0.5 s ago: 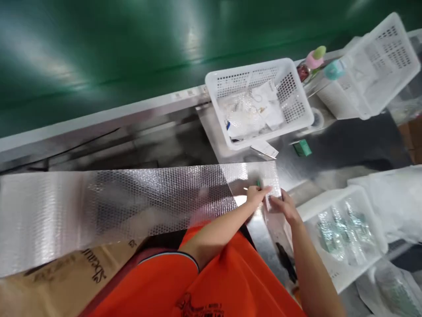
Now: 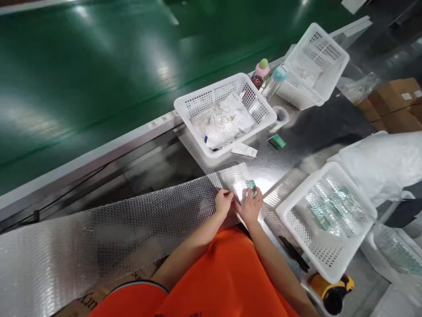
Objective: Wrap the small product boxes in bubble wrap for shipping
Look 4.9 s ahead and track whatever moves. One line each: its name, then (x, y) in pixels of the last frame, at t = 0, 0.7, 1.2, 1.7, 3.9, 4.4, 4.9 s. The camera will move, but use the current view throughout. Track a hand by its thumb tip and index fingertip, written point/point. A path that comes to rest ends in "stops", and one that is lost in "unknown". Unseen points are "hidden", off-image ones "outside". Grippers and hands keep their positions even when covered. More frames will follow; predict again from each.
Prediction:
small green and white product box: (249, 188) (247, 193) (252, 187) (255, 184) (236, 188) (236, 191) (254, 186)
long bubble wrap sheet: (132, 236) (134, 229) (137, 229) (159, 215) (156, 222) (155, 226) (164, 214)
right hand: (236, 198)/(247, 188) (248, 195)/(251, 192) (251, 190)/(254, 184) (244, 195)/(252, 179) (233, 201)/(239, 190) (233, 202)/(242, 185) (251, 193)/(261, 179)

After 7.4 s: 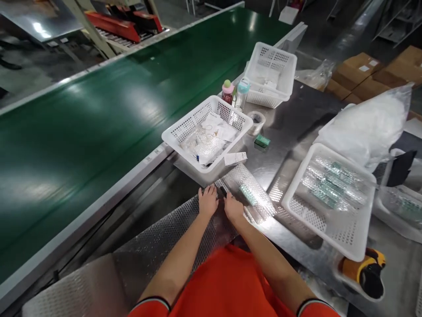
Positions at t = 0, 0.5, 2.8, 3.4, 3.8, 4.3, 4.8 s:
small green and white product box: (248, 193) (248, 193) (246, 198) (240, 201) (241, 197) (232, 199) (233, 195)
black utility knife: (225, 190) (258, 236) (320, 269) stops
yellow and black tape dispenser: (364, 272) (364, 272) (364, 272) (365, 279) (351, 284) (250, 203) (250, 213)
left hand: (217, 198)/(217, 188) (217, 199)/(217, 189) (241, 200)/(242, 191) (239, 205)/(240, 196) (240, 204)/(243, 197) (236, 204)/(235, 199) (232, 201)/(230, 189)
right hand: (225, 198)/(227, 197) (265, 247)/(264, 244) (289, 224)/(284, 220) (354, 275)/(355, 282) (359, 301)/(348, 302) (257, 203)/(256, 216) (257, 220)/(255, 233)

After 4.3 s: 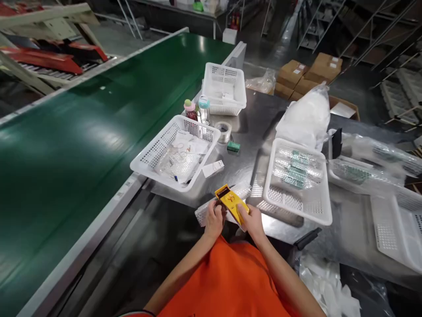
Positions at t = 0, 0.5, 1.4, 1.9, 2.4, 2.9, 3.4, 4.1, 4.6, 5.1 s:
small green and white product box: (218, 207) (219, 203) (233, 204) (240, 208) (259, 197) (335, 210) (325, 205) (320, 193) stops
black utility knife: (307, 239) (307, 239) (307, 239) (307, 239) (307, 239) (307, 239) (339, 250) (339, 235) stops
yellow and black tape dispenser: (233, 205) (235, 214) (236, 222) (246, 226) (350, 250) (349, 240) stops
white barcode label slip: (213, 168) (213, 168) (213, 168) (213, 168) (213, 168) (213, 168) (213, 168) (215, 168) (260, 181) (301, 207)
left hand: (222, 210)/(221, 206) (218, 209)/(213, 198) (235, 209)/(225, 190) (232, 213)/(227, 192) (242, 199)/(236, 181) (295, 209)/(300, 197) (288, 207)/(297, 190) (222, 173)/(221, 171) (253, 181)/(254, 183) (265, 201)/(269, 193)
right hand: (238, 203)/(241, 215) (242, 219)/(243, 230) (242, 215)/(244, 224) (253, 219)/(253, 229) (342, 256)/(344, 260) (337, 242)/(343, 241) (328, 244)/(330, 238) (281, 201)/(287, 192) (299, 213)/(288, 208) (307, 205)/(302, 207)

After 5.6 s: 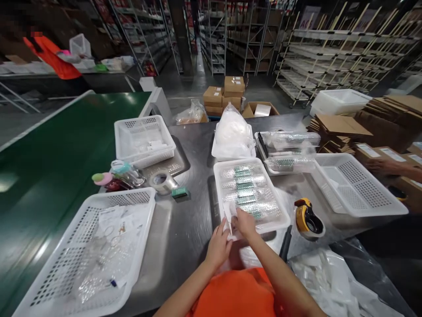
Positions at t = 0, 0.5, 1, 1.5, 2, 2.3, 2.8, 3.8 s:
white barcode label slip: (230, 217) (235, 215) (225, 224) (233, 234) (225, 225) (222, 227) (223, 230) (247, 210)
left hand: (228, 240)/(232, 234) (228, 236)/(230, 233) (230, 224)/(225, 220) (225, 243)/(228, 233) (222, 227)/(222, 227) (218, 227)/(213, 213) (215, 225)/(212, 240) (220, 229)/(215, 219)
right hand: (236, 216)/(235, 216) (238, 212)/(237, 216) (233, 223)/(236, 214) (241, 218)/(241, 214) (237, 219)/(239, 201) (235, 219)/(230, 219) (230, 229)/(237, 236) (245, 218)/(248, 219)

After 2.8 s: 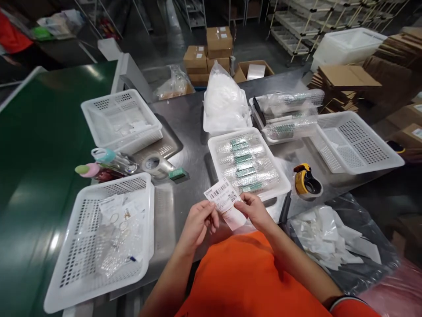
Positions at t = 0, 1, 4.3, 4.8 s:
white barcode label slip: (226, 203) (249, 180) (274, 194) (274, 194)
left hand: (216, 199)/(216, 213) (224, 202)/(217, 194) unknown
right hand: (233, 202)/(241, 206) (248, 189)/(251, 189) (335, 163)/(345, 166) unknown

